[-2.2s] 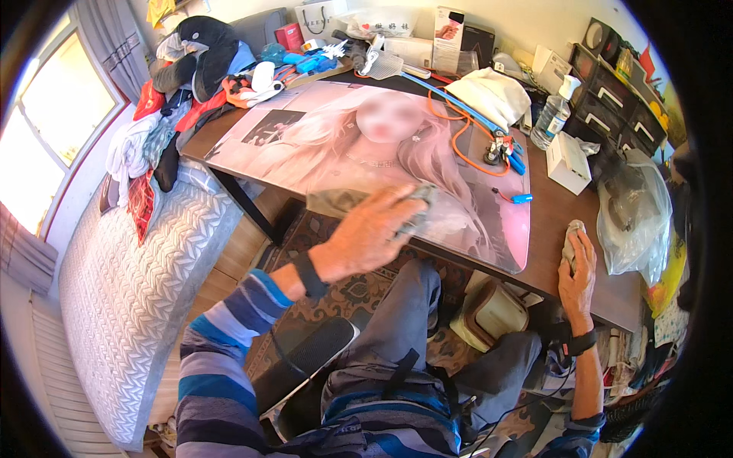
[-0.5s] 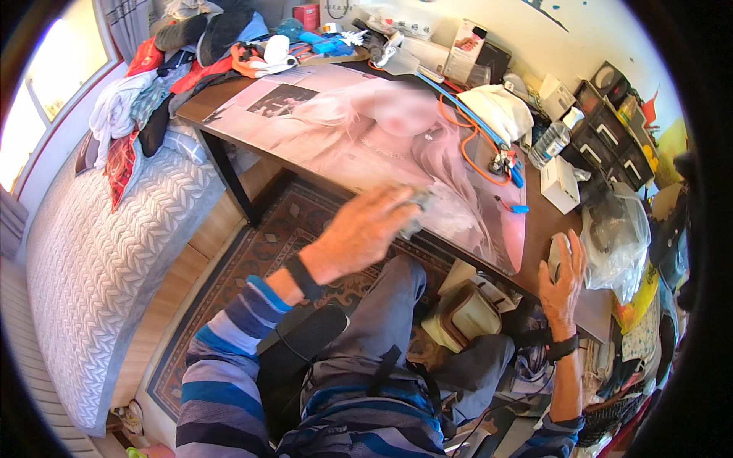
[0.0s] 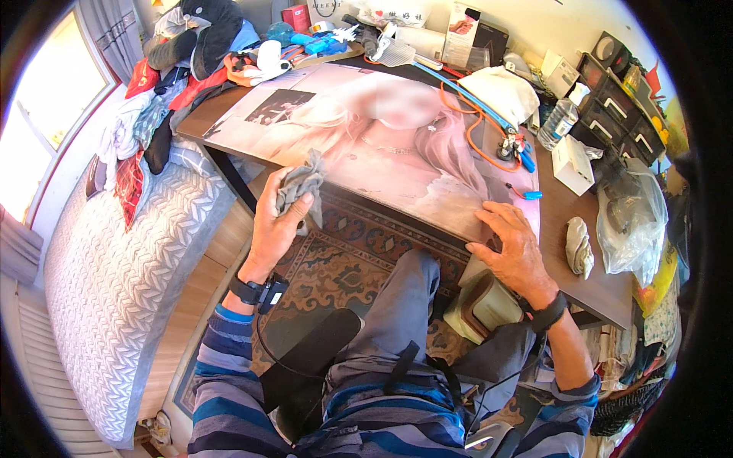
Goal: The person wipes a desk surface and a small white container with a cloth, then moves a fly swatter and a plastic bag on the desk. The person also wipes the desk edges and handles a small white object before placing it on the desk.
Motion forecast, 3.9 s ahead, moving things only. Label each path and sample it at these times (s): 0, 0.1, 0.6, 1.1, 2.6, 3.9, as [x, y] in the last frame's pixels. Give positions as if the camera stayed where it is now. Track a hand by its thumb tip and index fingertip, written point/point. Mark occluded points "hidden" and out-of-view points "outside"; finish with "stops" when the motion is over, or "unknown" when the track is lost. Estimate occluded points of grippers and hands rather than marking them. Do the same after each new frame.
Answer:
gray cleaning cloth: [301, 189] [304, 199] [298, 204] [334, 212] [243, 135] hidden
pink printed desk mat: [384, 149] [384, 149] [385, 145] [392, 121] [366, 121] [361, 124]
left hand: [310, 195]/[302, 171] [302, 192]/[298, 169] [297, 208]/[292, 185] [341, 231]/[338, 194] [240, 153]/[243, 132] [208, 148]/[209, 138]
right hand: [474, 249]/[482, 215] [476, 248]/[483, 215] [493, 217]/[494, 208] [508, 167]/[512, 176] [519, 175]/[526, 187] [520, 194]/[524, 203]

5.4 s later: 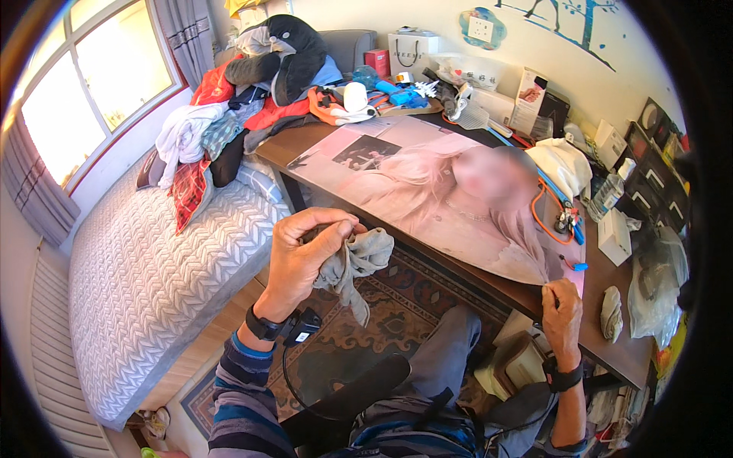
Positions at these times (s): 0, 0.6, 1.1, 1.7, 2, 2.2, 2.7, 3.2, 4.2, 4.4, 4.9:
gray cleaning cloth: [355, 262] [453, 310] [461, 321] [464, 327] [465, 325] [464, 325] [441, 320] [378, 288] [307, 143] [313, 137] [296, 134]
tiny white object: hidden [468, 282] [477, 289] [476, 295] [476, 296] [475, 294] [471, 275] hidden hidden hidden hidden
left hand: [344, 228]/[353, 221] [456, 278]/[458, 273] [473, 288]/[472, 285] [469, 296]/[473, 292] [470, 296]/[471, 291] [469, 295]/[470, 292] [442, 280]/[443, 287] [362, 256]/[378, 262] [305, 156]/[297, 138] [314, 149]/[307, 131] [290, 146]/[287, 134]
right hand: [547, 290]/[549, 290] [486, 280]/[477, 277] [479, 299]/[472, 296] [480, 298]/[470, 298] [484, 292]/[470, 296] [485, 293]/[470, 298] [474, 280]/[472, 283] [506, 194]/[502, 190] [504, 286]/[506, 255] stops

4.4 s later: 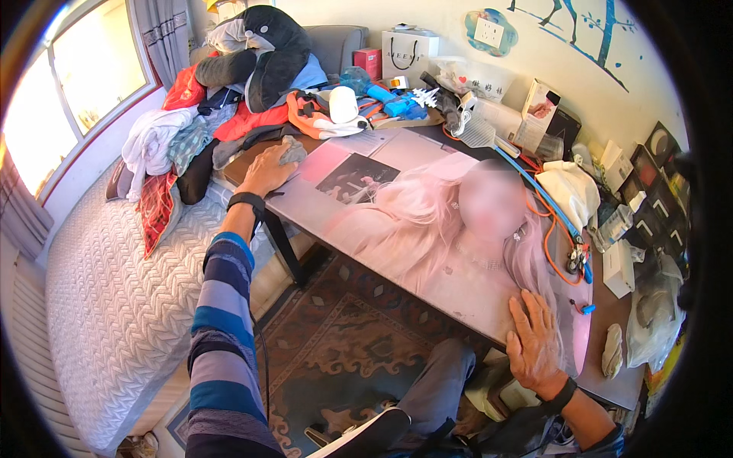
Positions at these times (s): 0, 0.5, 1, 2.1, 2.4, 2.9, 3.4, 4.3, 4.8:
gray cleaning cloth: [292, 151] [272, 147] [241, 155] [276, 223] [303, 238] [388, 294] [435, 314] [237, 206] [254, 208]
left hand: [294, 166]/[286, 144] [265, 161]/[262, 146] [237, 171]/[230, 156] [271, 208]/[273, 207] [310, 232]/[315, 234] [404, 288]/[405, 291] [432, 297]/[445, 308] [248, 211]/[235, 210] [266, 217]/[242, 204]
right hand: [513, 339]/[517, 302] [512, 342]/[516, 304] [503, 339]/[512, 303] [499, 329]/[509, 297] [497, 327]/[507, 296] [497, 324]/[507, 295] [504, 321]/[510, 291] [518, 334]/[519, 299] [527, 341]/[527, 303]

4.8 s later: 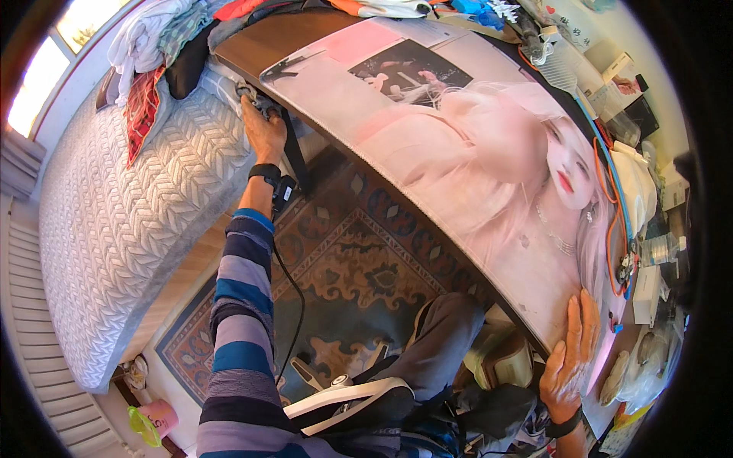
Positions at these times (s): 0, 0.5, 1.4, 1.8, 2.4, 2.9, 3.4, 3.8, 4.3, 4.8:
gray cleaning cloth: [257, 100] [280, 138] [261, 91] [282, 144] [266, 123] [338, 136] [476, 264] [388, 189] [238, 80] [330, 150]
left hand: [272, 111]/[242, 95] [288, 144]/[270, 133] [264, 121]/[270, 103] [285, 166]/[284, 164] [261, 116]/[256, 110] [352, 141]/[349, 135] [483, 275]/[481, 267] [397, 186]/[397, 174] [260, 77]/[255, 72] [346, 151]/[340, 138]
right hand: [561, 347]/[575, 300] [565, 345]/[577, 302] [571, 342]/[583, 299] [574, 341]/[587, 296] [573, 337]/[585, 292] [571, 331]/[580, 288] [571, 328]/[580, 284] [570, 332]/[578, 288] [566, 337]/[578, 292] [559, 333]/[573, 293]

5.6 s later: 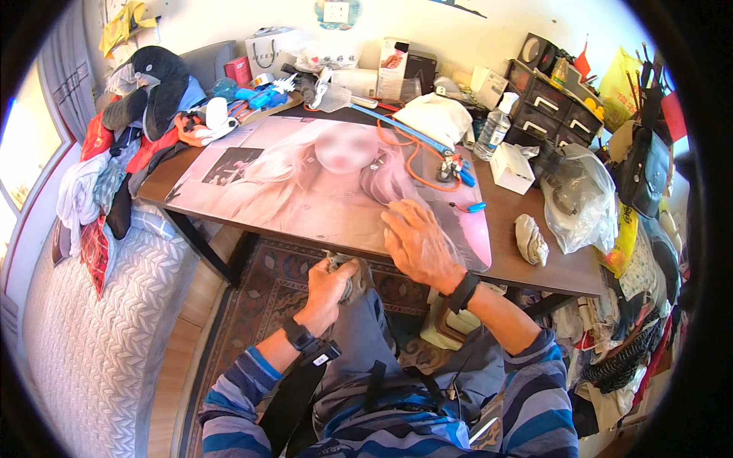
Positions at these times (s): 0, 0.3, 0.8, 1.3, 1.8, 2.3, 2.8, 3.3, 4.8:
gray cleaning cloth: [350, 277] [390, 292] [394, 300] [400, 299] [399, 302] [382, 303] [373, 304] [371, 306] [376, 311]
blue and white fly swatter: [389, 120] [389, 120] [385, 120] [389, 121] [398, 110] [402, 136] [358, 205] [357, 207] [365, 207]
left hand: [355, 261]/[355, 258] [394, 288]/[398, 282] [397, 310]/[392, 305] [402, 313]/[398, 308] [400, 314]/[395, 307] [390, 306]/[389, 300] [374, 299]/[378, 296] stops
right hand: [394, 229]/[392, 215] [444, 154]/[444, 155] [440, 150]/[441, 148] [441, 150]/[441, 146] [455, 138]/[456, 129] [473, 215]/[477, 207] [447, 262]/[458, 254] [448, 264]/[458, 256] [455, 222]/[457, 216]

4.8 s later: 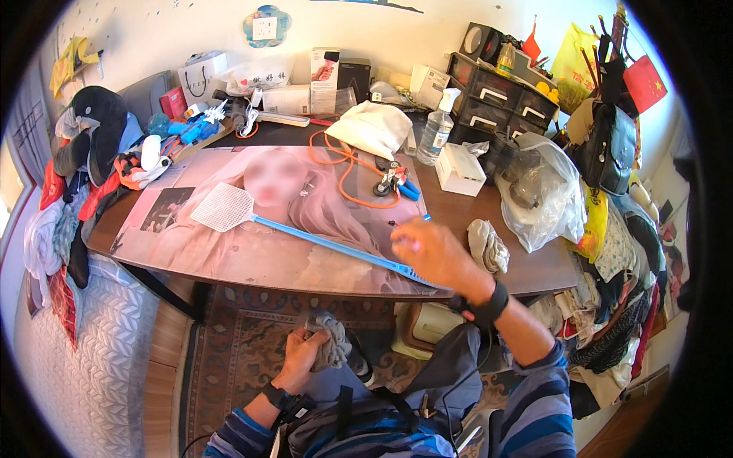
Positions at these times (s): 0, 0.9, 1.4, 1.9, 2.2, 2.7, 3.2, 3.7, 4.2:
gray cleaning cloth: [330, 341] [331, 341] [331, 341] [332, 345] [333, 347] [333, 347] [334, 342] [341, 343] [221, 208]
cream white bag: [371, 127] [365, 125] [365, 129] [374, 133] [373, 132] [370, 132] [363, 104] [361, 89] [374, 140]
left hand: [326, 331]/[330, 330] [334, 341]/[338, 337] [334, 341]/[337, 339] [334, 343]/[336, 342] [333, 345]/[336, 344] [335, 346]/[337, 346] [338, 342]/[338, 342] [348, 345]/[350, 332] [236, 222]/[229, 209]
right hand: [396, 243]/[398, 235] [375, 145]/[375, 133] [386, 133]/[387, 128] [397, 123]/[403, 116] [395, 121]/[404, 114] [392, 113]/[396, 112] [381, 72]/[383, 66] [378, 47]/[382, 44] [392, 89]/[391, 83]

